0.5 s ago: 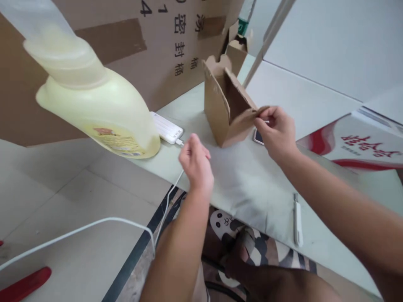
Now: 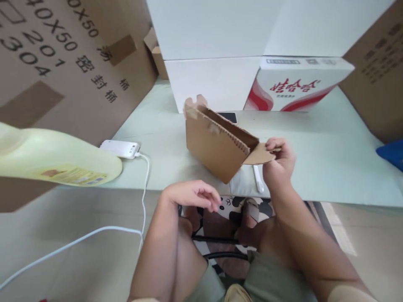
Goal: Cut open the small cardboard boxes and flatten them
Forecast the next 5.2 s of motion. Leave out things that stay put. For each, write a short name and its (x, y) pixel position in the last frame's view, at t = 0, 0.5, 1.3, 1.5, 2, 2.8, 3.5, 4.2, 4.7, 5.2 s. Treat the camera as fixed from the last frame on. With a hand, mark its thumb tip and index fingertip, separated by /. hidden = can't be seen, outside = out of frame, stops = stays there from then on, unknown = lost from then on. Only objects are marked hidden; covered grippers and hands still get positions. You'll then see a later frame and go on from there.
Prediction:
small taped brown cardboard box: (220, 143) (229, 149) (222, 157) (222, 155) (209, 151) (212, 144) (208, 144) (225, 170) (230, 165) (232, 165)
white utility knife: (258, 178) hidden hidden hidden hidden hidden (254, 172) (266, 157) (250, 155) (246, 158)
left hand: (215, 206)/(215, 204) (150, 144)/(163, 150) (189, 151)/(176, 138) (192, 150)/(185, 140) (176, 146)/(177, 141) (182, 153)/(191, 151) (181, 145)/(191, 143) (206, 159)/(212, 164) (208, 158)/(203, 140) (215, 159)/(207, 143)
right hand: (259, 156)/(267, 155) (271, 166)/(275, 166) (249, 160)/(247, 148) (254, 163)/(244, 162) (251, 150)/(245, 147) (253, 168)/(239, 154) (252, 166)/(250, 156) (260, 149)/(256, 141) (249, 156)/(244, 150) (246, 163)/(239, 155)

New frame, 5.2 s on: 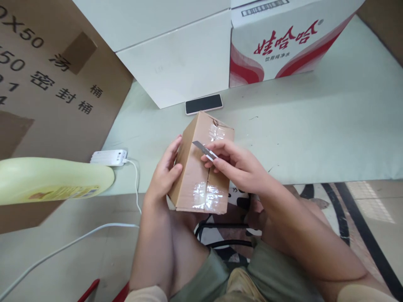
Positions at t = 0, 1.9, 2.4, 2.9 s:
white utility knife: (211, 155) (275, 159) (268, 162) (263, 161)
right hand: (212, 161)/(204, 153) (249, 139)/(242, 129) (238, 147)/(232, 139) (235, 146)/(230, 139)

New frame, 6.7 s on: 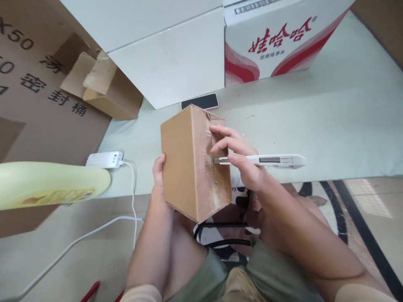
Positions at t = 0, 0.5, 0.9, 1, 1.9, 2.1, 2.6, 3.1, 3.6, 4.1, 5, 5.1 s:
small taped brown cardboard box: hidden hidden hidden (183, 155) (174, 145) (172, 143) (166, 140) (162, 138) stops
white utility knife: (261, 161) (263, 161) (260, 162) (257, 164) (258, 166) (258, 167) (260, 165) (261, 160) (266, 150) (266, 150) (305, 207) (311, 209)
right hand: (226, 155)/(213, 159) (224, 165)/(210, 153) (224, 163)/(213, 153) (224, 162)/(216, 158) (221, 168)/(216, 168) (220, 168)/(216, 170) (223, 166)/(219, 171) (230, 158)/(223, 166) (247, 129)/(233, 139) (249, 132)/(227, 136) (285, 181)/(233, 175) (289, 183)/(237, 177)

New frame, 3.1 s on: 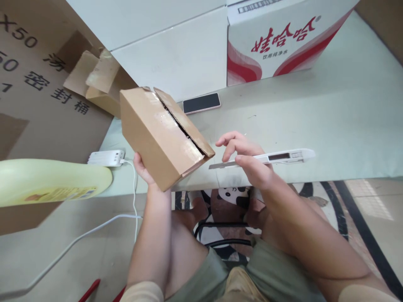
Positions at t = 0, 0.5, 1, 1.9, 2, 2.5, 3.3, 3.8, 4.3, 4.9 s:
small taped brown cardboard box: (164, 137) (162, 137) (162, 136) (162, 136) (163, 137) (166, 136) (203, 139) (202, 136) (192, 137) (188, 136)
white utility knife: (264, 159) (270, 149) (269, 149) (310, 205) (316, 207) (274, 159) (253, 151) stops
left hand: (135, 151)/(149, 139) (133, 152)/(149, 139) (133, 152)/(148, 140) (131, 155)/(149, 142) (132, 155)/(149, 140) (137, 152)/(153, 140) (194, 145)/(198, 143) (194, 168)/(177, 142) (159, 154)/(165, 145) (151, 152)/(163, 143)
right hand: (233, 157)/(226, 164) (250, 128)/(236, 138) (253, 131)/(229, 135) (289, 180)/(236, 173) (294, 182)/(240, 176) (256, 146)/(254, 141) (230, 176)/(225, 140) (226, 174)/(217, 147) (229, 163)/(221, 154) (231, 163)/(230, 164)

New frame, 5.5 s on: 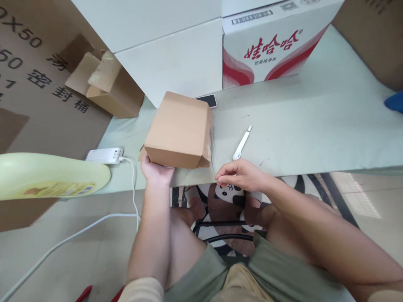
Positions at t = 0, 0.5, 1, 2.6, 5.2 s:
small taped brown cardboard box: (179, 132) (180, 131) (180, 132) (218, 132) hidden
left hand: (147, 148)/(156, 140) (147, 147)/(156, 139) (152, 147)/(160, 139) (184, 149)/(188, 149) unknown
right hand: (216, 182)/(218, 185) (219, 179)/(216, 183) (223, 173)/(215, 175) (247, 135)/(238, 139) (256, 127)/(254, 132)

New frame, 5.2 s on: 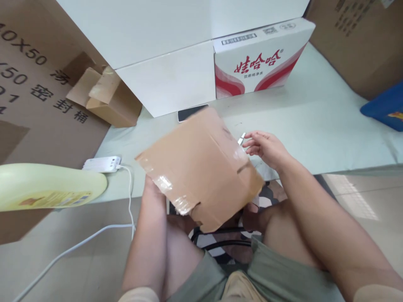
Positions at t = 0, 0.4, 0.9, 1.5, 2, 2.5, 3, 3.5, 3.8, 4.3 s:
small taped brown cardboard box: hidden (192, 149) (201, 137) (198, 137) (268, 101) outside (305, 47) (305, 47) hidden hidden
small brown cardboard box with open flaps: (111, 99) (111, 99) (111, 99) (111, 99) (111, 99) (111, 99) (111, 99) (111, 99) (76, 134) (98, 135)
right hand: (247, 134)/(246, 139) (238, 140)/(239, 148) (239, 136)/(244, 143) (229, 157)/(233, 159) (276, 141)/(285, 147) (371, 57)/(364, 66) (281, 102)/(281, 101) (147, 143)/(142, 140) (88, 152)/(74, 143) (116, 139)/(114, 127)

